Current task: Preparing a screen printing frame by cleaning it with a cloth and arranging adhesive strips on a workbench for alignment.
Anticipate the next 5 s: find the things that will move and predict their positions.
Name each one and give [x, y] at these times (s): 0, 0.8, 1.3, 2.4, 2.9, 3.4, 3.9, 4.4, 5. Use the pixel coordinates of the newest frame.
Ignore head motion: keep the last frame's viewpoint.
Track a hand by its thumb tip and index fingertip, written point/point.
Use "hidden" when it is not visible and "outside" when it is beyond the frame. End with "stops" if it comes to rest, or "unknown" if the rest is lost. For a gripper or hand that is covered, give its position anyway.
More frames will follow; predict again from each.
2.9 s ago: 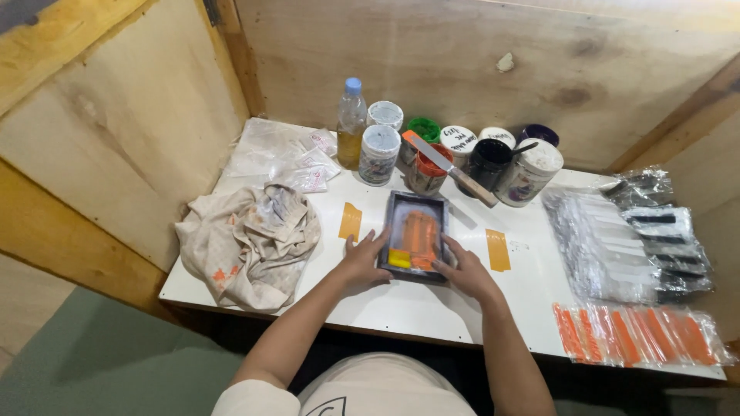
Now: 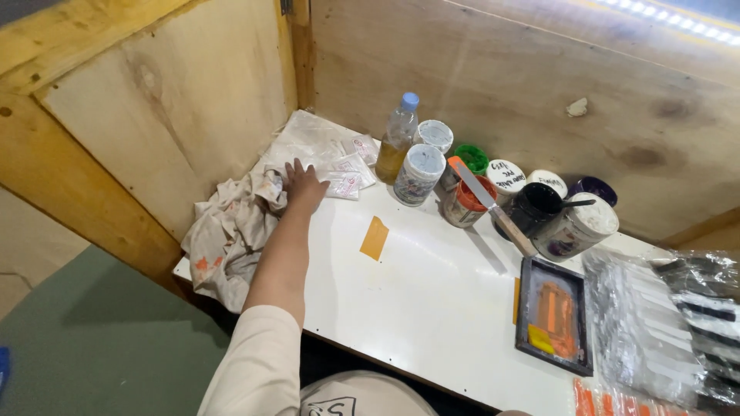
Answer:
clear plastic strip: hidden [337, 186] [342, 191] [430, 263] [436, 264] stops
left hand: [327, 182]/[310, 168] [343, 211]/[352, 212] [315, 217]/[325, 202] [369, 244]/[368, 249] [381, 254]/[384, 245] [378, 256]/[385, 251] [384, 259]/[389, 250] [386, 262]/[387, 252] [385, 262]/[384, 255]

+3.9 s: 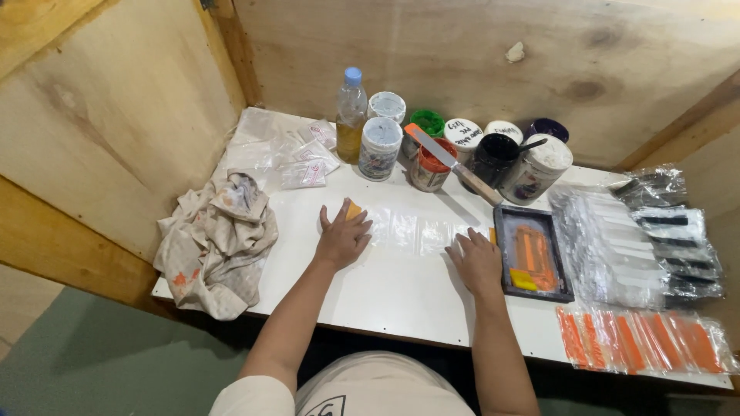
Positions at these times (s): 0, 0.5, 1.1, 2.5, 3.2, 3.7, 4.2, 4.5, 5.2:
left hand: [367, 235]/[370, 225] [370, 237]/[369, 228] [369, 237]/[367, 231] [381, 226]/[384, 212] [389, 232]/[386, 215] [386, 233]/[382, 216] [379, 224]/[370, 207] [419, 239]/[406, 220] [390, 228]/[385, 212]
right hand: [449, 247]/[458, 237] [454, 252]/[457, 244] [459, 252]/[460, 246] [418, 238]/[425, 220] [394, 239]/[412, 222] [425, 240]/[449, 226] [432, 241]/[457, 227] [432, 241]/[457, 227] [389, 231]/[410, 214]

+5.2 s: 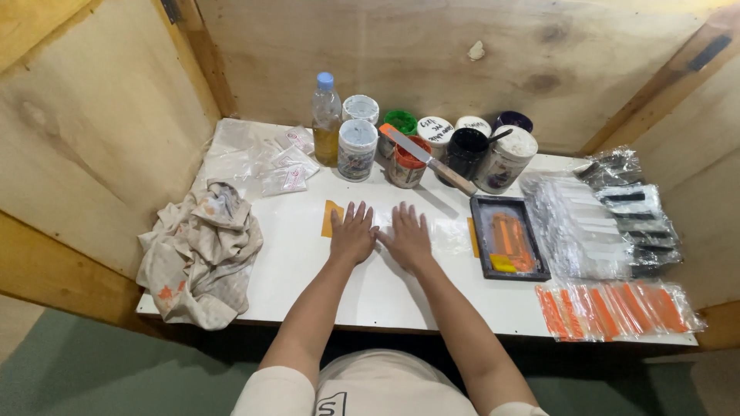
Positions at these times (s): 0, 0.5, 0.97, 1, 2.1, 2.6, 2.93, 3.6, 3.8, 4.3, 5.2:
small black screen printing frame: [509, 237] [509, 237] [509, 237] [509, 237] [509, 237] [509, 237] [509, 237] [507, 237] [509, 238] [518, 235] [402, 228]
left hand: [377, 226]/[371, 210] [374, 225]/[369, 211] [374, 226]/[368, 211] [374, 226]/[368, 211] [374, 224]/[366, 209] [366, 217]/[357, 202] [342, 208]/[336, 193] [409, 224]/[406, 213] [470, 248]/[466, 237] [505, 267]/[497, 244] [378, 261]/[368, 242]
right hand: [377, 228]/[395, 210] [388, 238]/[406, 221] [420, 241]/[439, 226] [422, 240]/[442, 226] [422, 229]/[448, 218] [424, 230]/[450, 214] [431, 228]/[447, 214] [530, 241]/[529, 242] [556, 259]/[556, 256] [554, 269]/[559, 262] [435, 263]/[433, 256]

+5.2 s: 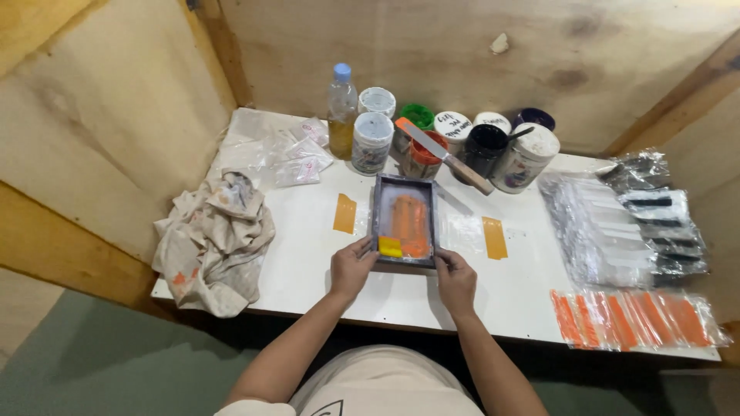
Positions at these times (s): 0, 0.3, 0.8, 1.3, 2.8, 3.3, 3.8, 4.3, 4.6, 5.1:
small black screen printing frame: [405, 223] [374, 219] [366, 222] [365, 223] [365, 219] [364, 219] stops
left hand: [380, 255]/[371, 235] [346, 253]/[341, 237] [334, 259]/[335, 245] [330, 261]/[332, 249] [331, 257]/[335, 248] [332, 254]/[333, 243] [342, 217]/[341, 203] [340, 217]/[342, 203] [337, 216]/[342, 203] [333, 202]/[338, 196]
right hand: [438, 259]/[436, 253] [408, 258]/[405, 252] [399, 267]/[398, 263] [396, 270]/[395, 267] [398, 263]/[396, 261] [400, 260]/[399, 256] [403, 220]/[404, 207] [397, 224]/[397, 213] [394, 222]/[393, 217] [394, 221]/[394, 220]

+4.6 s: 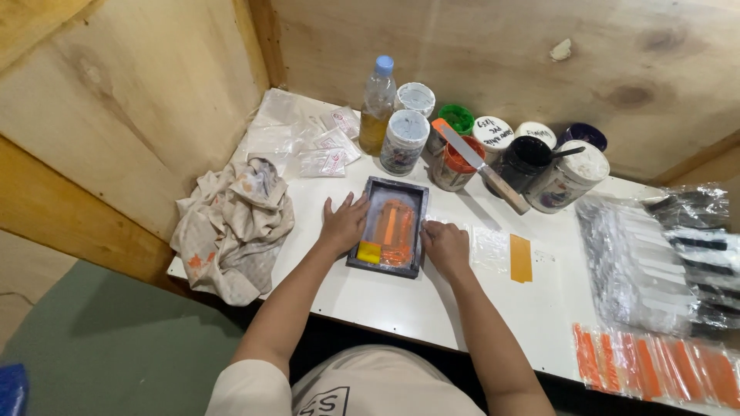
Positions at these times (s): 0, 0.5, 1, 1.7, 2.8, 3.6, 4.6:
left hand: [364, 218]/[371, 203] [362, 204]/[368, 197] [357, 229]/[365, 198] [348, 232]/[365, 195] [339, 219]/[363, 198] [342, 217]/[364, 197] [342, 213]/[363, 198]
right hand: [423, 231]/[422, 225] [422, 229]/[422, 227] [417, 233]/[421, 231] [420, 230]/[421, 231] [366, 257]/[361, 253] [359, 250]/[359, 251] [358, 255]/[356, 250]

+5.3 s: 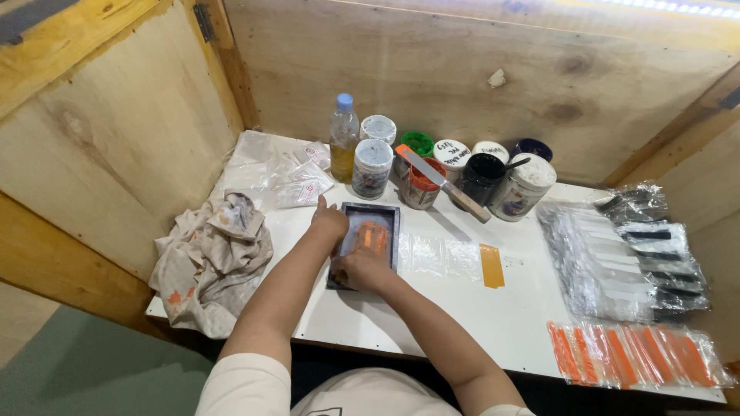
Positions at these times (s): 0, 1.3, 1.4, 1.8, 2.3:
left hand: [326, 240]/[343, 224] [330, 234]/[343, 222] [331, 233]/[344, 222] [328, 236]/[344, 218] [338, 265]/[346, 223]
right hand: [342, 281]/[338, 273] [350, 259]/[344, 255] [351, 258]/[343, 251] [350, 256]/[351, 251] [363, 256]/[357, 259]

